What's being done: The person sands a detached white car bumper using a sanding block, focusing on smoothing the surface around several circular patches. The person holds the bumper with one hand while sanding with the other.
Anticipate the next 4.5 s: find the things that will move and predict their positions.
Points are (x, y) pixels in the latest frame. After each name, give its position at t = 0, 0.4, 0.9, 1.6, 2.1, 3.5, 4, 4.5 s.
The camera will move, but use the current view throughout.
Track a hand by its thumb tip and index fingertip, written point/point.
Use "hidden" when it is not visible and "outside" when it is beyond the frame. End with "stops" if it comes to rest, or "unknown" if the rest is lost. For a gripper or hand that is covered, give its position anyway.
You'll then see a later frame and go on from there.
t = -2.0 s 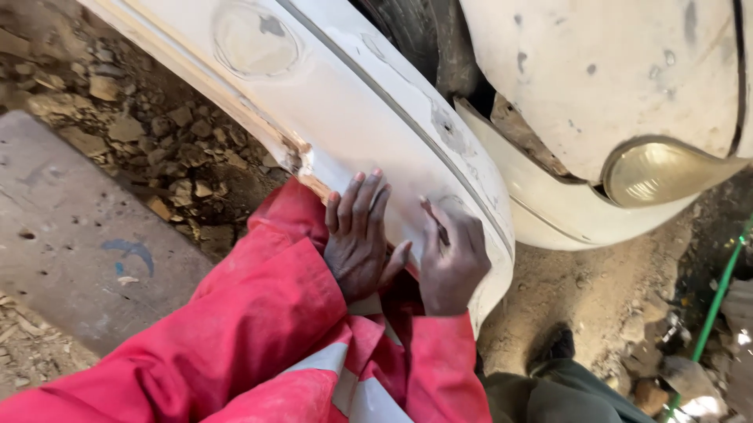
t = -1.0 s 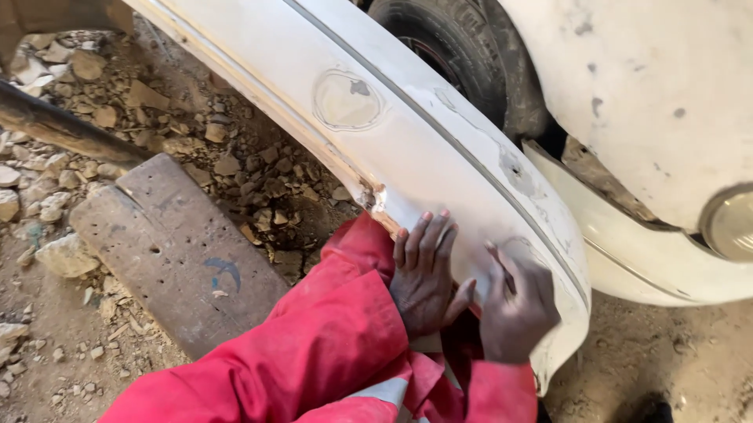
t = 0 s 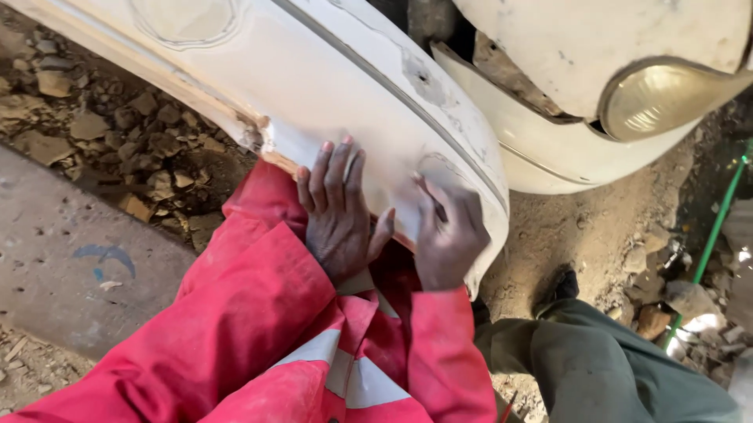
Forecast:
small folded sandpaper block: (427, 192) (449, 226) (452, 226) (432, 179) (426, 174) (447, 229) (448, 227) (457, 234)
right hand: (422, 181)/(427, 182) (442, 216)/(452, 216) (447, 214)/(452, 217) (431, 172)/(436, 174) (421, 166)/(427, 166) (446, 226)/(453, 226) (444, 224)/(452, 222) (455, 231)/(463, 230)

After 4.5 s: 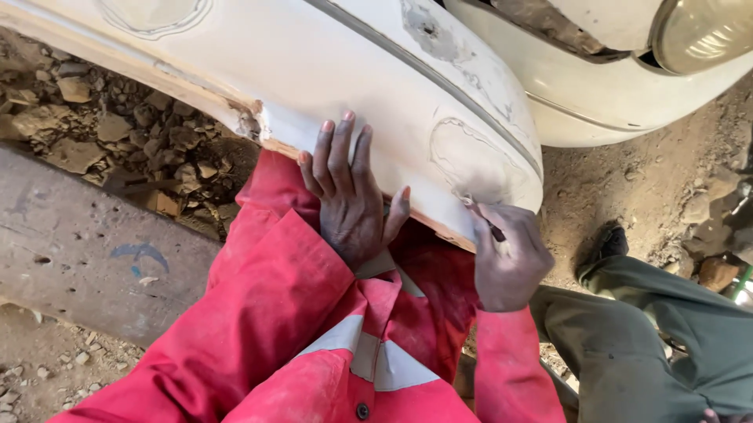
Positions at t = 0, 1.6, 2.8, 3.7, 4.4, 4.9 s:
small folded sandpaper block: (476, 210) (527, 260) (532, 197) stops
left hand: (408, 185)/(367, 128) (341, 176)/(354, 162) (472, 251)/(476, 173) (486, 235)/(496, 158) (482, 275)/(485, 198) (452, 232)/(479, 155)
right hand: (473, 207)/(483, 206) (517, 257)/(522, 253) (527, 197)/(541, 200) (535, 193)/(549, 201) (537, 201)/(549, 204) (536, 201)/(548, 201)

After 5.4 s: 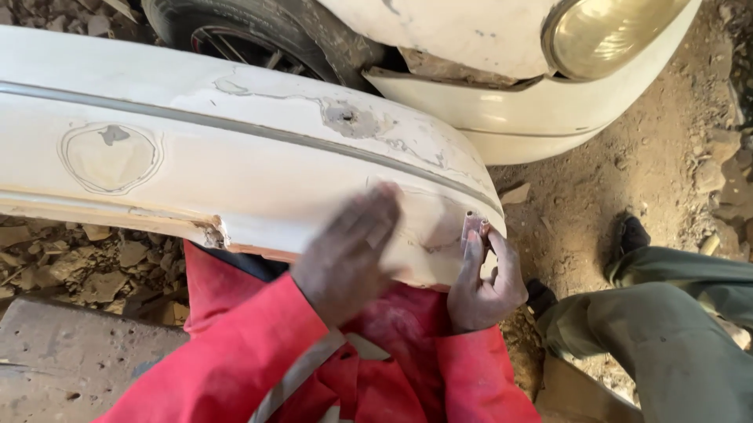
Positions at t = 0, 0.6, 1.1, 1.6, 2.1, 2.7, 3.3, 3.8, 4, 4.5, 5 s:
small folded sandpaper block: (474, 228) (472, 233) (472, 227) (472, 228) (476, 229) (476, 225) (474, 225) (457, 230) (437, 247) (437, 250) (419, 245)
left hand: (403, 274)/(401, 206) (389, 275)/(377, 201) (386, 296)/(374, 232) (381, 284)/(356, 210) (377, 272)/(337, 196) (389, 289)/(345, 213) (380, 276)/(336, 205) (380, 265)/(333, 204) (381, 265)/(333, 204) (381, 265)/(332, 204) (377, 275)/(325, 205)
right hand: (481, 234)/(485, 228) (475, 238)/(484, 231) (476, 233)/(484, 225) (475, 232)/(484, 227) (477, 234)/(487, 228) (478, 232)/(487, 226) (475, 231)/(485, 226) (458, 235)/(467, 233) (441, 248)/(448, 245) (441, 251)/(444, 249) (422, 254)/(425, 243)

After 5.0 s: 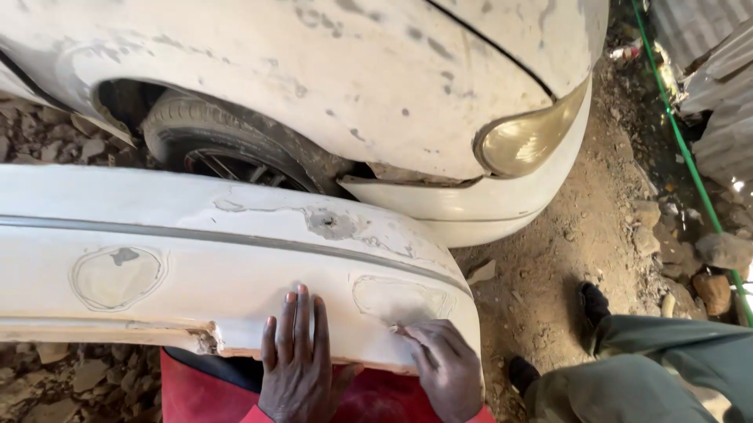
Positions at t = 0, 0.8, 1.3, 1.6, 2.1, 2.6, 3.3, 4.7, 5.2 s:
small folded sandpaper block: (401, 330) (418, 338) (410, 340) (393, 337) stops
left hand: (366, 364)/(316, 300) (365, 371)/(313, 302) (308, 336)/(313, 304) (360, 374)/(310, 304) (364, 364)/(313, 304) (365, 359)/(313, 303) (364, 361)/(313, 304) stops
right hand: (405, 339)/(407, 328) (425, 339)/(425, 334) (427, 338)/(418, 337) (397, 341)/(400, 337) stops

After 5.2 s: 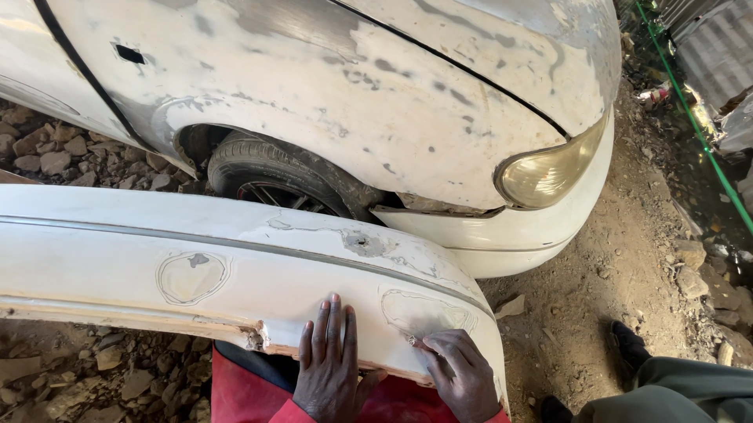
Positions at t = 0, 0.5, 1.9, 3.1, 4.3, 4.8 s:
small folded sandpaper block: (419, 343) (418, 342) (422, 342) (437, 348) (411, 340) (409, 341)
left hand: (391, 369)/(349, 309) (391, 369)/(349, 310) (367, 313)/(330, 270) (343, 283)/(329, 270) (340, 287)/(332, 292) (337, 289)/(329, 294)

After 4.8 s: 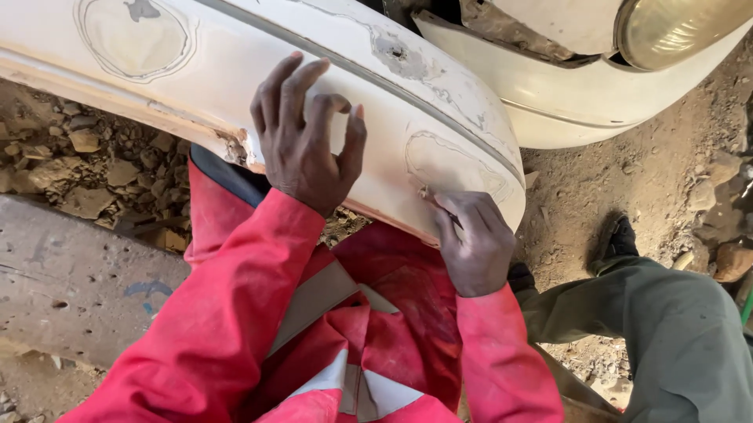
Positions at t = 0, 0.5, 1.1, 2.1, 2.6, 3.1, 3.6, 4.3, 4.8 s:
small folded sandpaper block: (433, 197) (430, 195) (452, 212) (466, 221) (467, 222) (445, 190) (480, 186) stops
left hand: (354, 106)/(341, 111) (333, 111)/(334, 104) (340, 103)/(333, 110) (345, 97)/(330, 108) (347, 95)/(330, 108) (350, 97)/(334, 108) (429, 219)/(431, 202) (443, 251)/(433, 232) (439, 250)/(434, 208)
right hand: (436, 201)/(438, 196) (433, 195)/(437, 193) (445, 215)/(456, 211) (464, 223)/(473, 220) (467, 223)/(475, 221) (445, 193)/(455, 189) (481, 183)/(491, 188) stops

